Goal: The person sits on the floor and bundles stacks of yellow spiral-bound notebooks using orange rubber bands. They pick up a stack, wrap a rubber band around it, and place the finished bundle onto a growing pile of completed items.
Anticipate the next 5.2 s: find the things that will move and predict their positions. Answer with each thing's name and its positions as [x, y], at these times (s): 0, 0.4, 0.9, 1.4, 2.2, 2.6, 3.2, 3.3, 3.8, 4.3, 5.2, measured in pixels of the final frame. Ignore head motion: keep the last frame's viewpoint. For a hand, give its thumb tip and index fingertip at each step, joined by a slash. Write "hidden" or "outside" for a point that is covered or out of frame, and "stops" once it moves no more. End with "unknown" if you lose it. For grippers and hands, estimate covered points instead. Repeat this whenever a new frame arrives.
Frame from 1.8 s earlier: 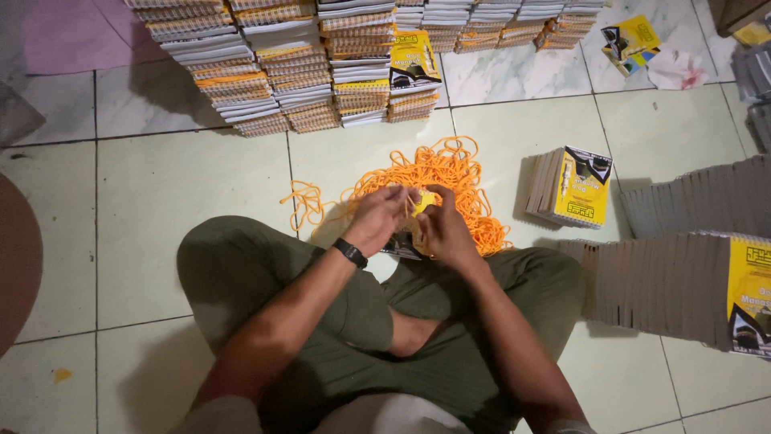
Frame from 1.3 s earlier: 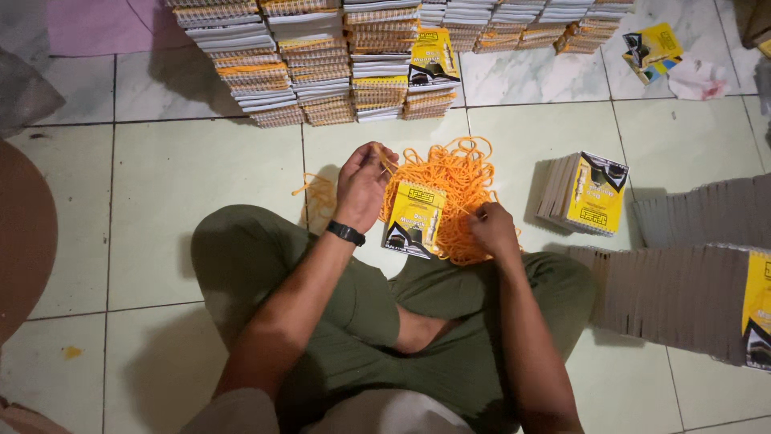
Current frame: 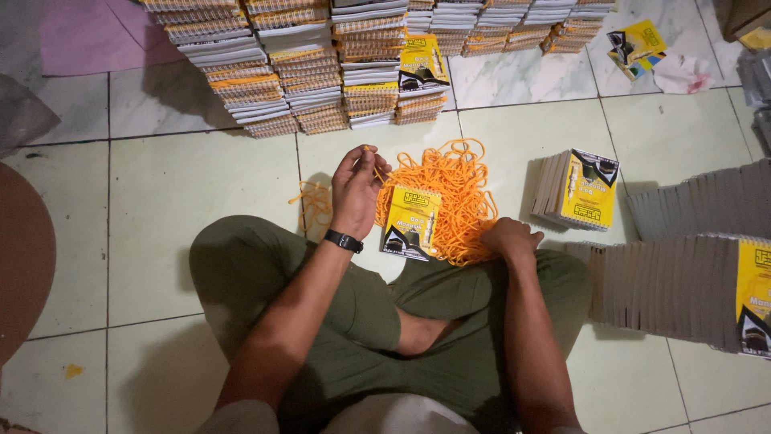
orange cord: [378, 172] [381, 174] [398, 179] [435, 222] [438, 212] [432, 214] [433, 211] stops
left hand: [370, 154]/[374, 149] [373, 155]/[378, 151] [397, 169]/[404, 165] [436, 226]/[436, 226] [436, 217]/[439, 222] [424, 214]/[424, 223] [430, 220]/[427, 216] [430, 216]/[433, 210] [437, 213]/[444, 207] [435, 214]/[441, 209] [436, 215]/[430, 217]
right hand: [485, 234]/[504, 232] [486, 234]/[504, 232] [503, 222]/[500, 213] [436, 229]/[433, 211] [442, 212]/[445, 210] [436, 222]/[436, 222] [439, 212]/[436, 213] [443, 209]/[441, 211] [447, 210]/[442, 209] [443, 210]/[444, 208] [439, 213]/[438, 213]

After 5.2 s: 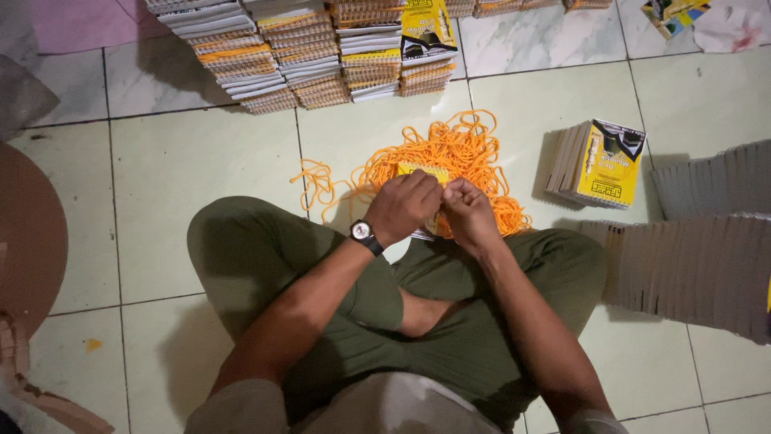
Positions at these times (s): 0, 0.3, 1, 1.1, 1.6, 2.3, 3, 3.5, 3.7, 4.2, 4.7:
left hand: [440, 193]/[433, 195] [433, 184]/[426, 188] [431, 186]/[427, 188] [432, 185]/[428, 187] [427, 187]/[427, 188] [431, 185]/[427, 184] [430, 191]/[428, 186] [430, 183]/[420, 190] [430, 197]/[442, 175] [435, 199]/[431, 198] [433, 199]/[431, 202]

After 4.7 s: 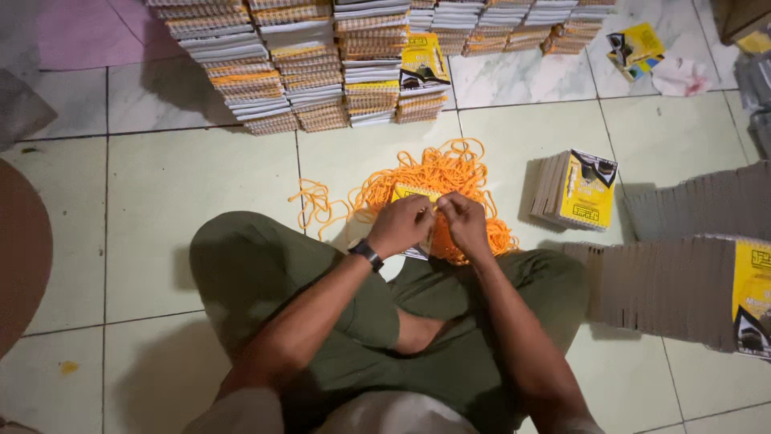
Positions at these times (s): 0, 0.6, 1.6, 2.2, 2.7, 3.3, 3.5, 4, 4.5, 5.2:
yellow spiral notebook: [413, 222] [409, 232] [401, 332] [364, 291] [423, 346] [415, 275] [423, 281] [438, 309] [423, 285] [405, 285]
orange cord: [435, 206] [484, 245] [490, 296] [417, 257] [447, 289] [412, 278] [434, 283] [460, 256] [432, 245] [415, 250]
left hand: [429, 217]/[427, 220] [410, 208]/[406, 195] [364, 290]/[368, 251] [363, 251]/[366, 245] [438, 340]/[444, 331] [410, 288]/[395, 282] [442, 319]/[416, 273] [438, 259]/[448, 251] [418, 249]/[420, 252] [403, 245]/[407, 247]
right hand: [439, 199]/[436, 206] [589, 273]/[567, 262] [545, 214]/[558, 211] [452, 245]/[481, 209] [436, 265]/[433, 251] [429, 283]/[412, 279] [440, 273]/[428, 284] [481, 257]/[481, 259] [436, 248]/[438, 238] [406, 258]/[416, 245]

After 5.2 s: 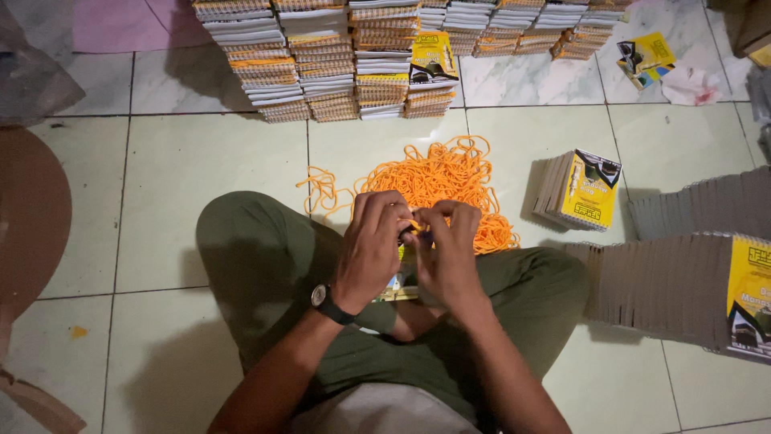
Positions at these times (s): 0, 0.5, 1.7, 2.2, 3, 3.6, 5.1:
yellow spiral notebook: [404, 259] [408, 263] [407, 256] [414, 252] [442, 184] [439, 132] [440, 53]
left hand: [404, 218]/[408, 221] [407, 219]/[411, 223] [407, 222]/[407, 227] [420, 220]/[419, 190] [424, 175]/[410, 166] [416, 134]/[419, 133] [428, 180]/[428, 192]
right hand: [407, 235]/[417, 222] [422, 226]/[421, 216] [428, 232]/[428, 225] [455, 221]/[448, 205] [441, 213]/[462, 191] [453, 160]/[463, 148] [515, 184]/[540, 156]

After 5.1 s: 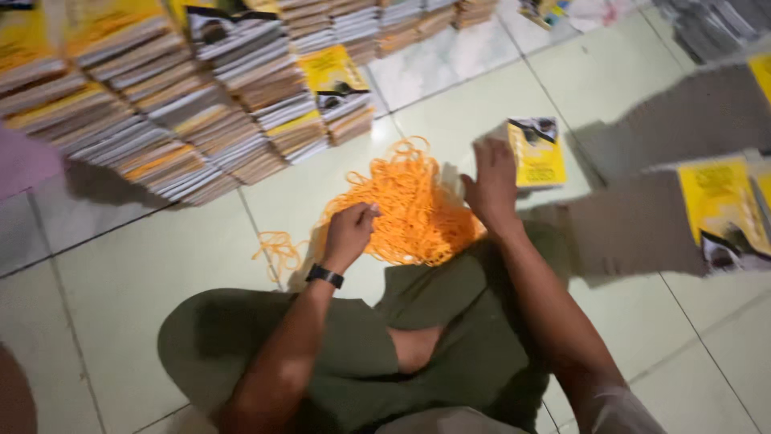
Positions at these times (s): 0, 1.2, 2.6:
yellow spiral notebook: [536, 152] [338, 194] [345, 200]
orange cord: hidden [414, 209] [454, 180]
left hand: [377, 208]/[382, 218] [329, 186]/[326, 178] [337, 193]/[337, 190]
right hand: [464, 178]/[476, 144] [414, 212]/[412, 212] [452, 178]/[454, 174]

